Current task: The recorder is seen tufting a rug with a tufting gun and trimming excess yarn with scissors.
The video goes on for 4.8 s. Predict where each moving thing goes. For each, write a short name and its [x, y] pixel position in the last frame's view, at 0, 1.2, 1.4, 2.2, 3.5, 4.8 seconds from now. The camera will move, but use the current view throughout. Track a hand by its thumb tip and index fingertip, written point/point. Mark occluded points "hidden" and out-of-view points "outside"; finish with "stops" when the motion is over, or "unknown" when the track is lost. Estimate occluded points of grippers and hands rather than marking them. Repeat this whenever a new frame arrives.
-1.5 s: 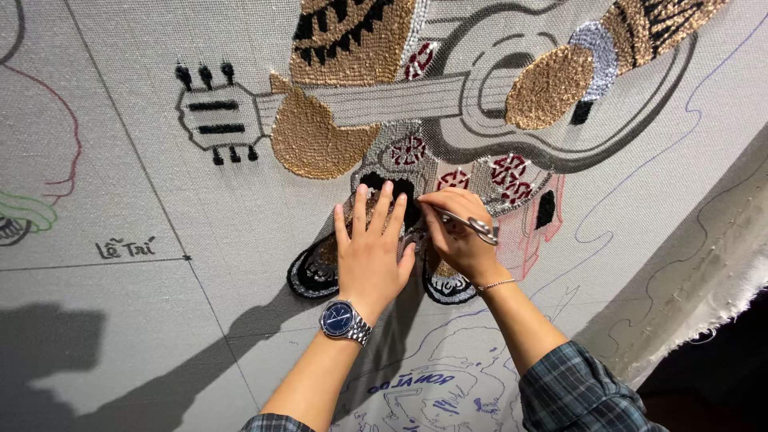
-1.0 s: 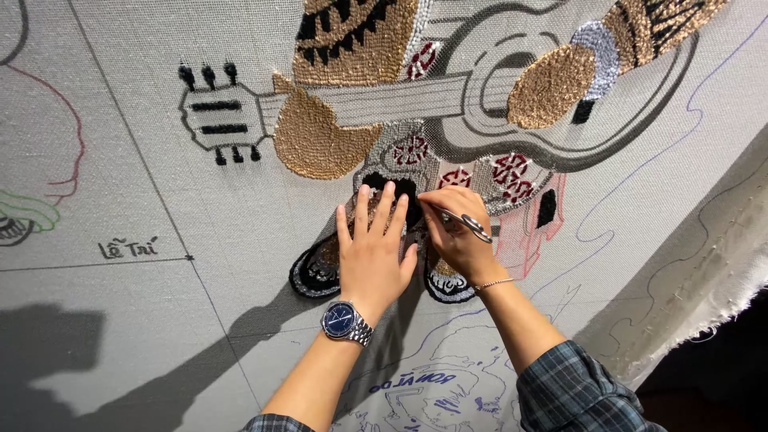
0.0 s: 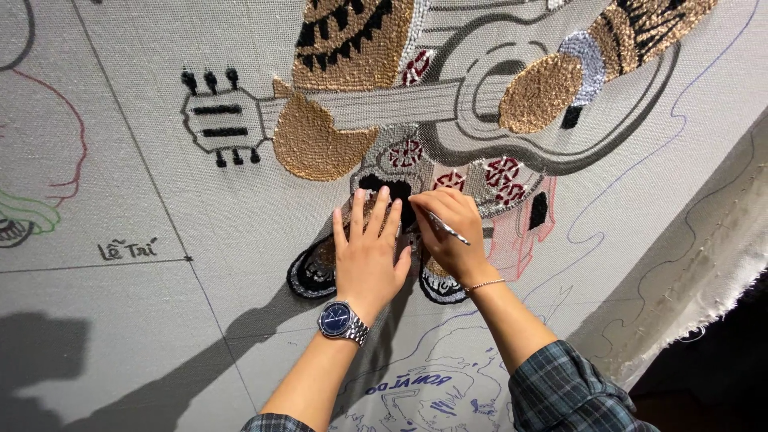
small silver scissors: [442, 224] [498, 308] [496, 323] [504, 370] [487, 363] [452, 253]
left hand: [406, 250]/[395, 200] [421, 308]/[408, 283] [417, 321]/[400, 293] [429, 360]/[402, 317] [438, 382]/[424, 354] [399, 260]/[392, 222]
right hand: [415, 209]/[413, 199] [485, 289]/[452, 278] [482, 303]/[449, 293] [491, 349]/[459, 335] [456, 367]/[447, 361] [423, 240]/[425, 228]

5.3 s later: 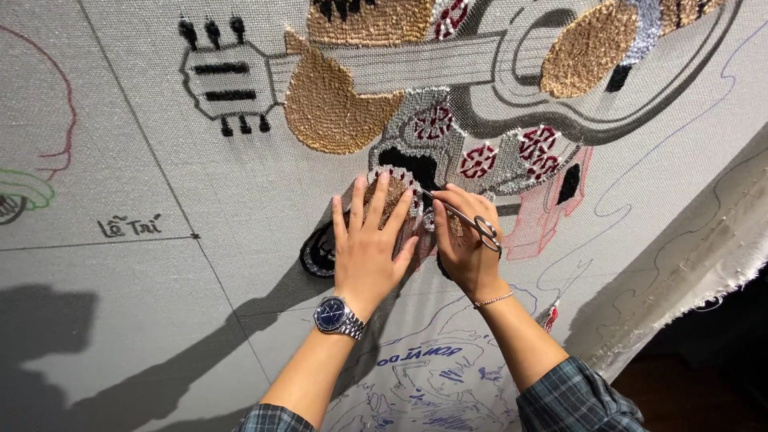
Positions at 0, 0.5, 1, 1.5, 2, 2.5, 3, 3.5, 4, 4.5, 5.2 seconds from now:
small silver scissors: [468, 221] [469, 225] [481, 225] [461, 210] [448, 196] [451, 188] [454, 184] [456, 180] [438, 168] [430, 164] [445, 171]
left hand: [414, 239]/[409, 189] [415, 239]/[413, 192] [416, 238]/[416, 190] [417, 229]/[401, 186] [405, 219]/[385, 158] [404, 214]/[385, 149] [406, 212]/[387, 145] [403, 211]/[384, 144] [406, 211]/[387, 141] [401, 211]/[385, 142] [400, 212]/[386, 147]
right hand: [437, 205]/[438, 195] [436, 203]/[438, 195] [445, 206]/[448, 196] [423, 182]/[423, 171] [410, 173]/[409, 162] [410, 166]/[409, 157] [413, 163]/[414, 156] [413, 158]/[412, 147] [399, 152]/[400, 140] [397, 150]/[397, 137] [403, 155]/[402, 146]

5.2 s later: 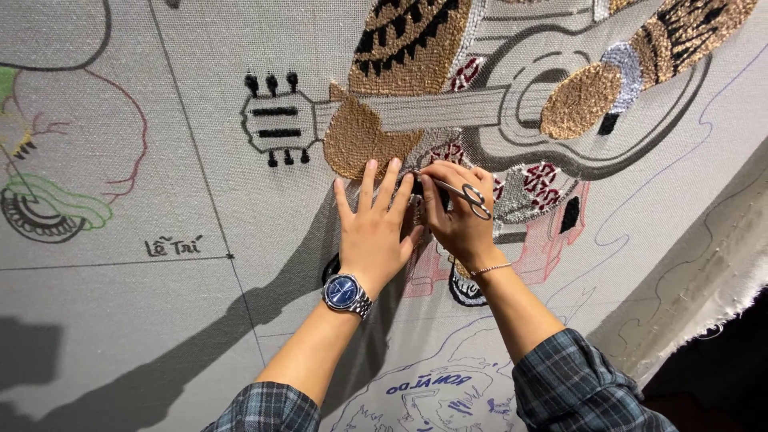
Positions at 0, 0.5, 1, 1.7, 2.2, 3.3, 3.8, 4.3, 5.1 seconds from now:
small silver scissors: [460, 193] [481, 195] [502, 198] [526, 206] [503, 223] [491, 208] [490, 207] [497, 201] [490, 199]
left hand: [419, 231]/[409, 175] [419, 225]/[407, 175] [429, 217]/[416, 173] [444, 233]/[441, 174] [435, 247]/[440, 195] [439, 246]/[444, 188] [447, 243]/[445, 185] stops
right hand: [424, 181]/[424, 173] [444, 177]/[445, 173] [466, 179]/[467, 174] [489, 187]/[492, 178] [469, 201]/[468, 193] [457, 191]/[456, 184] [456, 192]/[456, 183] [457, 186]/[457, 181] [453, 186]/[454, 179]

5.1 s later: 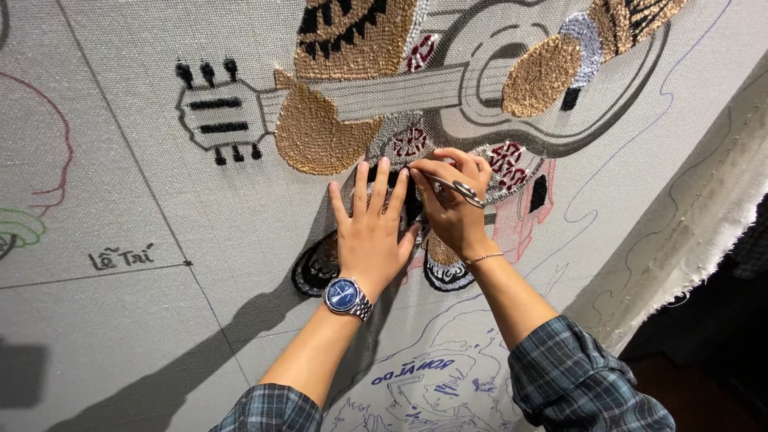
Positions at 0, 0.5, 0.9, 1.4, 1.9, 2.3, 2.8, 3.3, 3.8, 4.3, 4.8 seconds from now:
small silver scissors: [452, 186] [464, 188] [459, 203] [438, 190] [435, 195] [439, 197] [424, 193] [430, 186] [437, 190] [442, 192] [421, 194]
left hand: [416, 227]/[403, 171] [414, 230]/[407, 177] [410, 229]/[400, 183] [399, 229]/[385, 173] [400, 228]/[384, 173] [397, 227]/[378, 171] stops
right hand: [414, 175]/[414, 168] [422, 173]/[422, 168] [410, 184]/[408, 177] [400, 177]/[399, 169] [399, 180]/[397, 170] [396, 179]/[395, 171] [387, 177]/[385, 167] [389, 174]/[390, 166] [392, 173]/[392, 165] [396, 173]/[394, 167] [387, 173]/[386, 162]

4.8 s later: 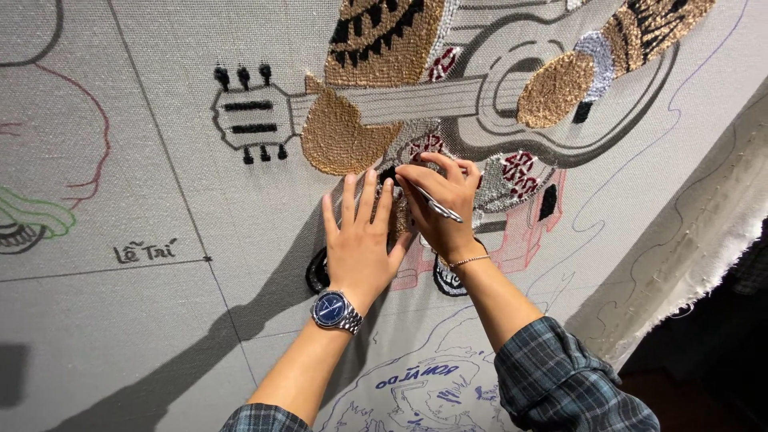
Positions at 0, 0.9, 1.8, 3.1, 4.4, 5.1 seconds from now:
small silver scissors: [433, 203] [542, 223] [491, 213] [490, 204] [482, 197] [494, 204]
left hand: [409, 233]/[386, 180] [432, 248]/[418, 193] [438, 246]/[430, 188] [441, 236]/[434, 178] stops
right hand: [401, 182]/[400, 171] [498, 197]/[499, 189] [454, 190]/[454, 183] [451, 184]/[451, 179] [444, 181]/[446, 176] [454, 182]/[454, 177]

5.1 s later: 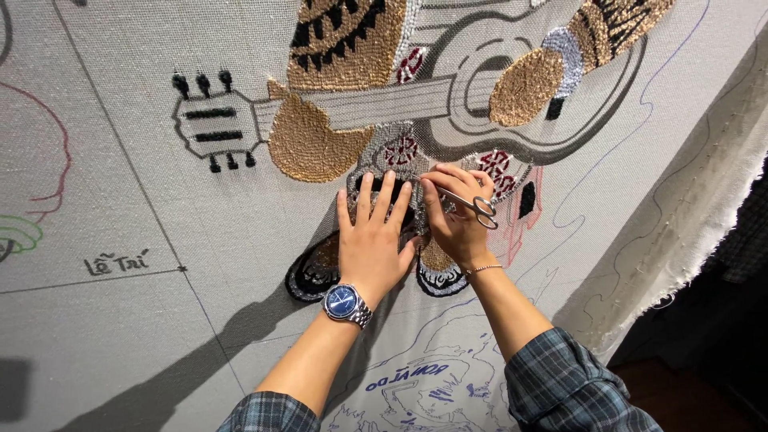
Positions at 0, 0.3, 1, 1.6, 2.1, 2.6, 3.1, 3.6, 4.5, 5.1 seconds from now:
small silver scissors: [466, 204] [458, 199] [464, 200] [454, 197] [460, 194] [463, 195] [448, 196] [458, 190] [498, 206] [564, 230]
left hand: [416, 241]/[406, 183] [419, 241]/[407, 182] [419, 240]/[406, 181] [418, 238]/[406, 178] [420, 234]/[405, 176] [419, 235]/[403, 176] [417, 233]/[398, 175] [417, 238]/[402, 179] [418, 240]/[407, 188] [425, 252]/[416, 200]
right hand: [425, 183]/[425, 178] [420, 181]/[422, 176] [423, 180]/[423, 175] [414, 180]/[415, 173] [418, 179]/[419, 174] [420, 179]/[419, 174] [408, 181]/[410, 172] [416, 178]/[417, 174] [454, 185]/[451, 182] [527, 214]/[530, 211]

